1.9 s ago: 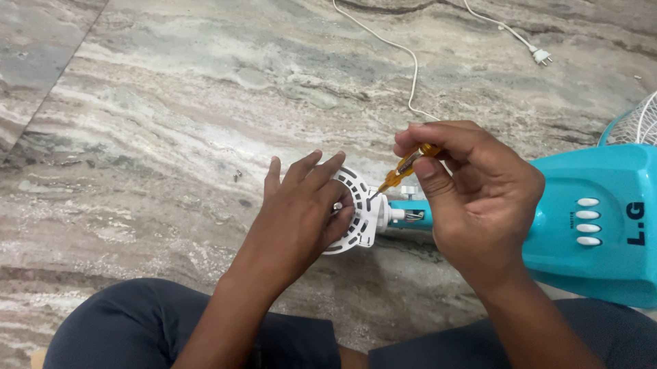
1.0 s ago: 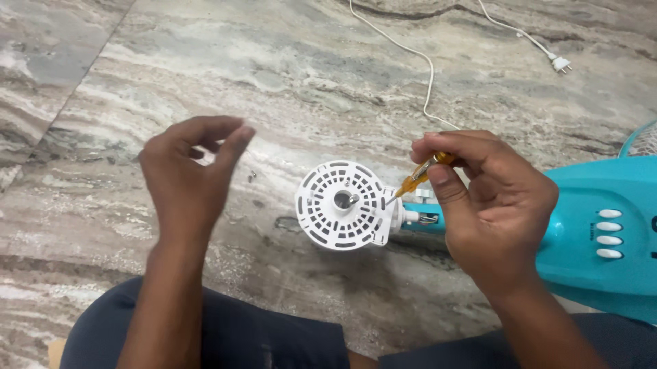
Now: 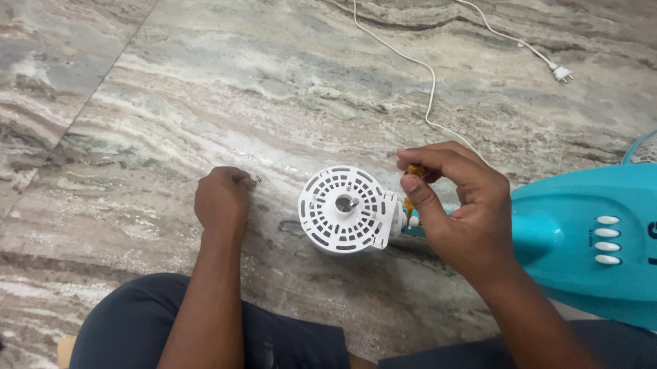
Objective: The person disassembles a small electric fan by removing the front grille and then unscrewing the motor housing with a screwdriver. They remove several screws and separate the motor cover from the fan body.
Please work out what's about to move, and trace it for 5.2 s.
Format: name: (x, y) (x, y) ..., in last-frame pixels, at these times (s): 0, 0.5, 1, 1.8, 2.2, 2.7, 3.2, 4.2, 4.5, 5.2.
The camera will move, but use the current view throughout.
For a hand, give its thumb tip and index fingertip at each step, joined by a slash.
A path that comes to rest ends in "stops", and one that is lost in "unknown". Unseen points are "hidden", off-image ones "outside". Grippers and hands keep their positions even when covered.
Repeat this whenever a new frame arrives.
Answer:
yellow screwdriver: (412, 190) (422, 179) (393, 170) (381, 168) (383, 175) (386, 176) (385, 175) (387, 174) (383, 177) (371, 187)
left hand: (249, 180)/(245, 178) (244, 174)/(243, 171) (340, 189)/(342, 175) (345, 193)/(349, 188) (341, 206)/(350, 193) stops
right hand: (402, 178)/(402, 159) (416, 169)/(430, 127) (401, 164)/(416, 139) (377, 171)/(390, 133) (380, 179)/(391, 145) (377, 178)/(393, 152) (375, 177)/(395, 151) (376, 174)/(397, 148) (367, 183)/(389, 159) (368, 192)/(350, 167)

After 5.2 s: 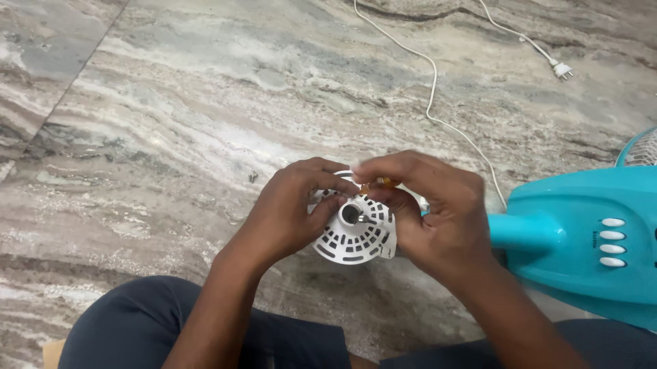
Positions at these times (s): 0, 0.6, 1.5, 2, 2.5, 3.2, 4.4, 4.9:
yellow screwdriver: (378, 186) (379, 186) (373, 181) (378, 178) (377, 174) (381, 171) (385, 176) (429, 156)
right hand: (374, 190)/(356, 164) (361, 202)/(372, 152) (376, 181)/(374, 149) (383, 181)/(385, 148) (388, 173)/(383, 144) (387, 177)/(382, 147) (384, 184)/(378, 146) (439, 147)/(445, 123)

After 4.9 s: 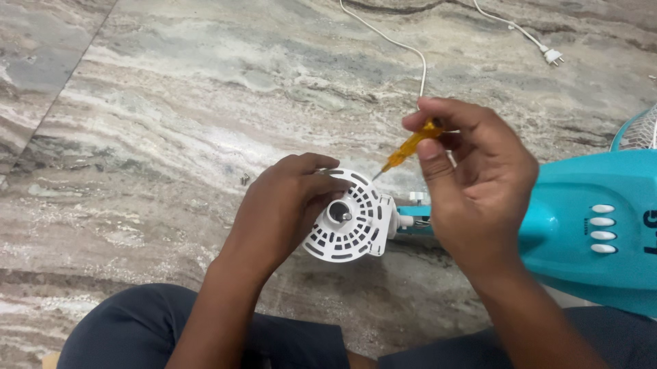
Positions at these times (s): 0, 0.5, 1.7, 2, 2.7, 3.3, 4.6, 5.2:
yellow screwdriver: (409, 148) (394, 155) (405, 177) (403, 177) (407, 175) stops
left hand: (337, 197)/(346, 183) (335, 196)/(339, 190) (227, 175)/(229, 165) (231, 177)/(229, 174) (233, 181)/(228, 174) (232, 178)/(233, 175) (224, 177)/(232, 155) (238, 159)/(237, 161)
right hand: (418, 139)/(422, 114) (400, 148)/(403, 124) (409, 155)/(400, 133) (406, 154)/(395, 133) (409, 152)/(399, 130) stops

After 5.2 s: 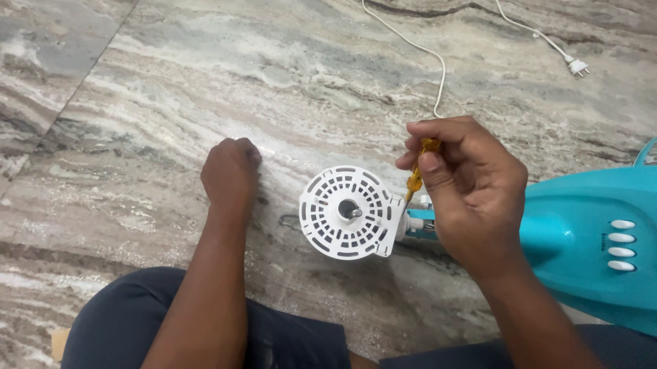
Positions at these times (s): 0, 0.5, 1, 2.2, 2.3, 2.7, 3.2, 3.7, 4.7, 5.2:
yellow screwdriver: (417, 174) (420, 175) (422, 174) (436, 140) (447, 166) (394, 207) stops
turquoise table fan body: (554, 237) (554, 237) (554, 237) (554, 237) (554, 237) (544, 233) (536, 230) stops
left hand: (254, 154)/(253, 156) (246, 164)/(241, 168) (242, 163)/(237, 169) (270, 172)/(284, 147) (285, 215)/(300, 154) (325, 275)/(332, 154) (330, 271)/(338, 159) (328, 270)/(337, 161) (343, 271)/(346, 160) (350, 270)/(343, 157)
right hand: (421, 152)/(413, 131) (424, 153)/(416, 131) (428, 148)/(419, 126) (433, 141)/(419, 130) (404, 171)/(408, 139) (358, 276)/(371, 162) (366, 264)/(364, 170) (366, 270)/(364, 175) (365, 212)/(361, 201) (372, 210)/(356, 202)

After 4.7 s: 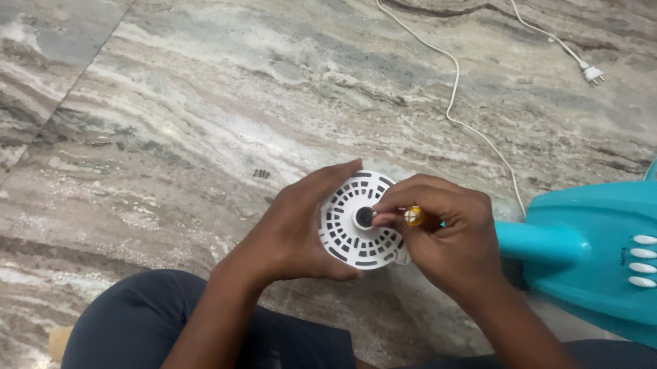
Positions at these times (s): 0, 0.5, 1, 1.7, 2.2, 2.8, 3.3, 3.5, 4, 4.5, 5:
yellow screwdriver: (418, 216) (412, 217) (421, 213) (437, 210) hidden hidden hidden hidden hidden (430, 136) (414, 164)
white slotted motor cover: (363, 220) (366, 221) (366, 216) (367, 221) (371, 222) (384, 230) (386, 222) (385, 224) (387, 228) stops
turquoise table fan body: (571, 248) (567, 249) (569, 248) (570, 246) (568, 242) (578, 240) (587, 244) stops
left hand: (356, 279)/(362, 162) (364, 278)/(360, 159) (362, 282)/(358, 148) (361, 283)/(362, 155) (368, 279)/(366, 155) (382, 287)/(375, 153) (374, 277)/(361, 174) (324, 170)/(340, 202) (358, 203)/(351, 221) (361, 211)/(354, 224) (362, 210)/(358, 225)
right hand: (383, 218)/(380, 207) (390, 216)/(374, 208) (380, 221)/(374, 208) (404, 278)/(403, 193) (396, 144)/(389, 192) (391, 147)/(407, 202) (407, 145)/(409, 185) (405, 151)/(404, 194) (393, 157)/(398, 192) (416, 142)/(406, 146) (431, 146)/(429, 140)

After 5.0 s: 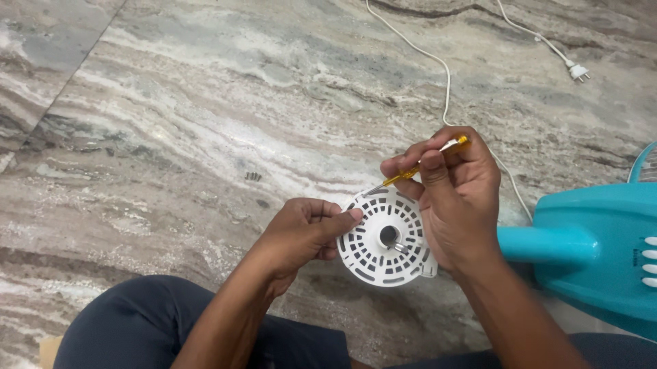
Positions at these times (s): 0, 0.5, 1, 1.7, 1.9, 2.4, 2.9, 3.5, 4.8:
yellow screwdriver: (413, 170) (414, 170) (414, 169) (480, 114) (443, 160) (448, 190) (461, 198) (470, 218) (443, 189)
white slotted motor cover: (385, 236) (386, 234) (385, 233) (382, 230) (382, 228) (385, 227) (380, 225) (371, 212) (366, 207)
left hand: (359, 215)/(354, 229) (360, 213)/(358, 225) (360, 210)/(354, 225) (348, 199)/(349, 216) (351, 199)/(349, 217) (340, 265)/(357, 191) (377, 279)/(365, 186) (374, 264)/(354, 173) (382, 248)/(344, 164)
right hand: (429, 152)/(427, 145) (431, 151)/(431, 148) (416, 154)/(426, 153) (457, 118)/(448, 132) (413, 154)/(415, 169) (406, 217)/(419, 176) (473, 142)/(427, 192) (452, 166)/(432, 190) (401, 210)/(409, 182)

